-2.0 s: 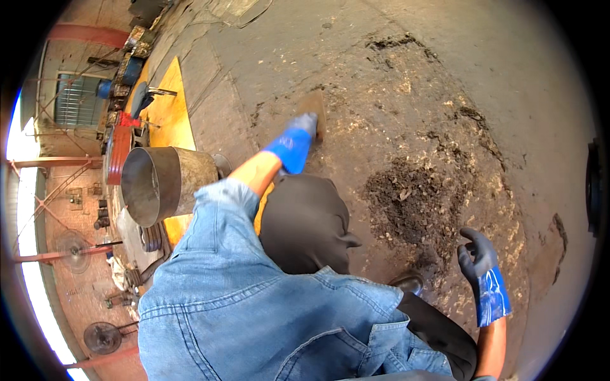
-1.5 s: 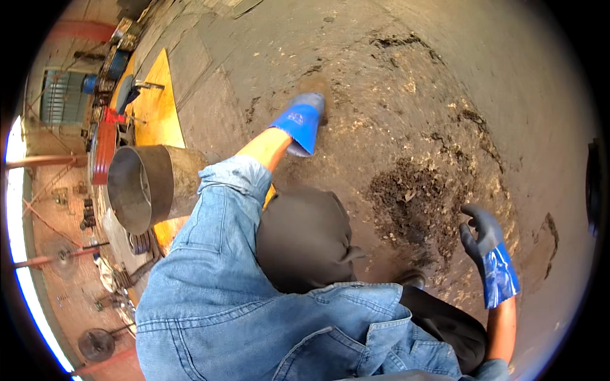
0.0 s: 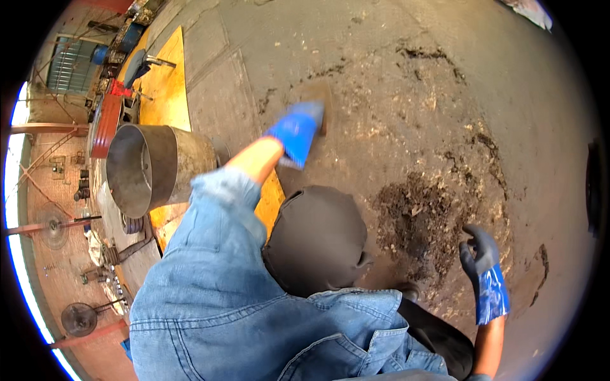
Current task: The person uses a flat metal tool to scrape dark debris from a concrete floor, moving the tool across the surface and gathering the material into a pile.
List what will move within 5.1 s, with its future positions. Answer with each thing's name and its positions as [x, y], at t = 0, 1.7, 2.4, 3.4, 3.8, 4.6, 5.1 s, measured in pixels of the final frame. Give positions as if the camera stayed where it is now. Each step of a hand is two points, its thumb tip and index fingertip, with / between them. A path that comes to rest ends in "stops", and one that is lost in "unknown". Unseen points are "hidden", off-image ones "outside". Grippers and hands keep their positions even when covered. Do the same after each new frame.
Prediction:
flat metal trowel with wooden handle: [316, 108] [353, 126] [336, 125] [336, 108] [338, 104] [376, 98] [406, 155]
left hand: [323, 127]/[322, 120] [349, 151]/[353, 131] [332, 159]/[342, 133] [326, 134]/[336, 114] [330, 127]/[343, 107] [366, 122]/[378, 103] [360, 168]/[369, 145]
right hand: [468, 246]/[469, 228] [365, 148]/[355, 151] [353, 172]/[355, 168] [342, 119]/[333, 119] [343, 122]/[335, 120] [380, 124]/[378, 125] [398, 177]/[392, 174]

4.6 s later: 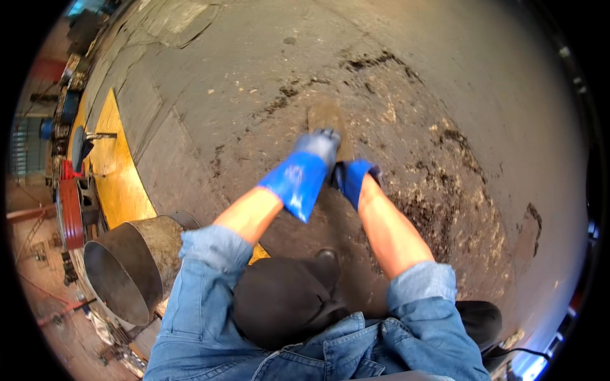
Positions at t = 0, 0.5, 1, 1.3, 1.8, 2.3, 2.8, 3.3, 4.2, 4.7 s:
flat metal trowel with wooden handle: [329, 129] [378, 186] [373, 172] [368, 174] [374, 165] [315, 72] [185, 165] [244, 136] [237, 103] [220, 78]
left hand: [327, 160]/[333, 135] [336, 217]/[338, 188] [270, 198]/[274, 192] [250, 191]/[258, 189] [233, 216]/[243, 214] [234, 214]/[250, 211] [238, 212]/[250, 213] [237, 214]/[253, 212] [197, 220]/[205, 223] [207, 124]/[206, 124]
right hand: [341, 154]/[337, 154] [376, 212]/[368, 207] [389, 188]/[388, 189] [389, 173]/[393, 154] [377, 152]/[380, 143] [326, 78]/[326, 76] [188, 145]/[187, 148] [253, 123]/[257, 122] [253, 87]/[254, 90] [225, 63]/[230, 70]

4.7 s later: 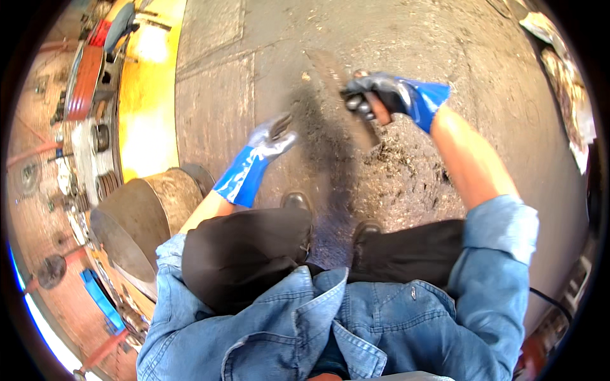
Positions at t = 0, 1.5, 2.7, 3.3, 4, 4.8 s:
flat metal trowel with wooden handle: [343, 97] [345, 117] [295, 109] [370, 118] [388, 81] [395, 120]
left hand: [296, 130]/[293, 117] [333, 163]/[340, 140] [295, 134]/[306, 110] [338, 139]/[344, 123] [383, 77]/[375, 76] [388, 115]/[382, 110]
right hand: [361, 88]/[358, 96] [341, 168]/[342, 157] [306, 124]/[297, 123] [374, 115]/[368, 113] [383, 85]/[377, 88] [391, 128]/[381, 133]

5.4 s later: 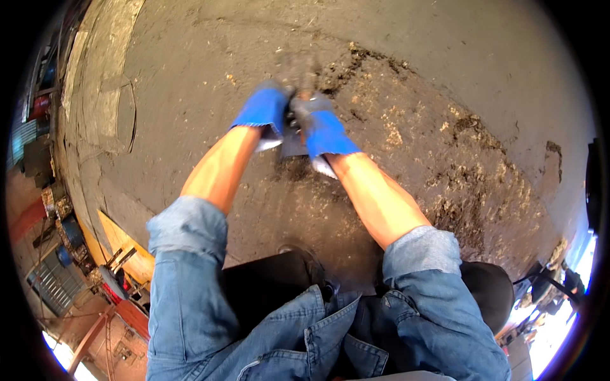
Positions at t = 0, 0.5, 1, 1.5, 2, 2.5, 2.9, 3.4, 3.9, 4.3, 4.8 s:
flat metal trowel with wooden handle: [296, 97] [337, 131] [276, 166] [321, 144] [354, 99] [367, 128] [242, 176] [276, 195] [408, 154] [396, 95] [449, 108]
left hand: [295, 91]/[291, 98] [336, 129]/[332, 125] [269, 174]/[263, 178] [285, 152]/[278, 152] [266, 161]/[261, 158] [231, 145]/[225, 141] [183, 170]/[181, 169] [185, 173]/[182, 171] [205, 149]/[202, 147] [227, 134]/[223, 129] [132, 130]/[133, 126]
right hand: [297, 96]/[294, 103] [334, 138]/[331, 140] [275, 186]/[277, 191] [320, 152]/[319, 158] [362, 97]/[357, 103] [379, 128]/[378, 135] [252, 186]/[253, 176] [294, 197]/[292, 193] [423, 150]/[423, 148] [423, 109]/[416, 106] [461, 121]/[458, 119]

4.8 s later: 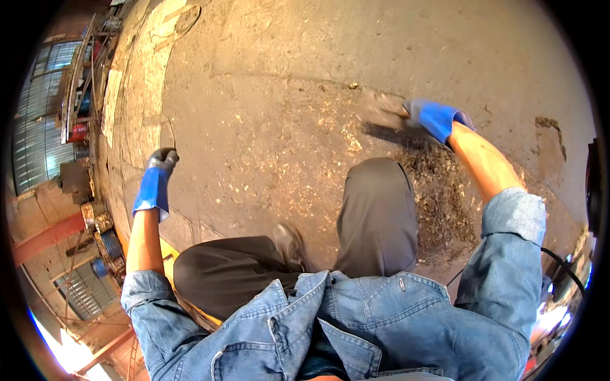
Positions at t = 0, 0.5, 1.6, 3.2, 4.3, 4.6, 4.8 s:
flat metal trowel with wooden handle: [396, 112] [300, 99] [360, 145] [394, 115] [387, 118] [402, 106] [400, 120]
left hand: [174, 155]/[174, 152] [275, 129]/[275, 126] [316, 89]/[316, 91] [351, 136]/[379, 110] [363, 136]/[390, 127] [380, 122]/[408, 114] [378, 136]/[404, 125]
right hand: [408, 120]/[407, 120] [311, 93]/[317, 98] [366, 158]/[367, 160] [395, 136]/[390, 124] [379, 127]/[375, 117] [385, 129]/[390, 119] [390, 141]/[390, 128]

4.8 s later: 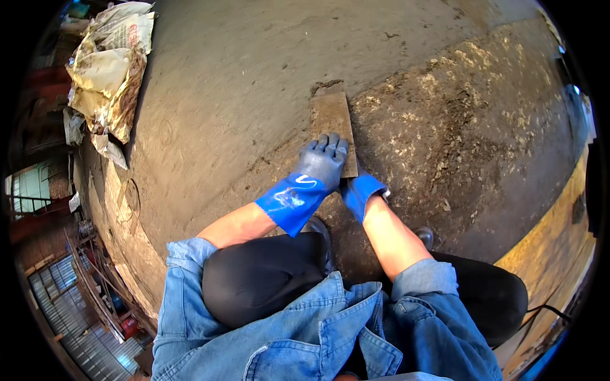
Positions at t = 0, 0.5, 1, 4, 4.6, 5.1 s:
flat metal trowel with wooden handle: [334, 133] [338, 130] [340, 122] [379, 66] [404, 85] [418, 70]
left hand: [331, 167]/[340, 135] [334, 165]/[349, 132] [338, 156]/[352, 127] [378, 94]/[386, 78] [399, 106]/[414, 91] [419, 83]/[427, 75]
right hand: [346, 158]/[334, 147] [350, 146]/[338, 135] [346, 141]/[334, 134] [381, 116]/[379, 109] [411, 96]/[400, 86] [418, 84]/[417, 68]

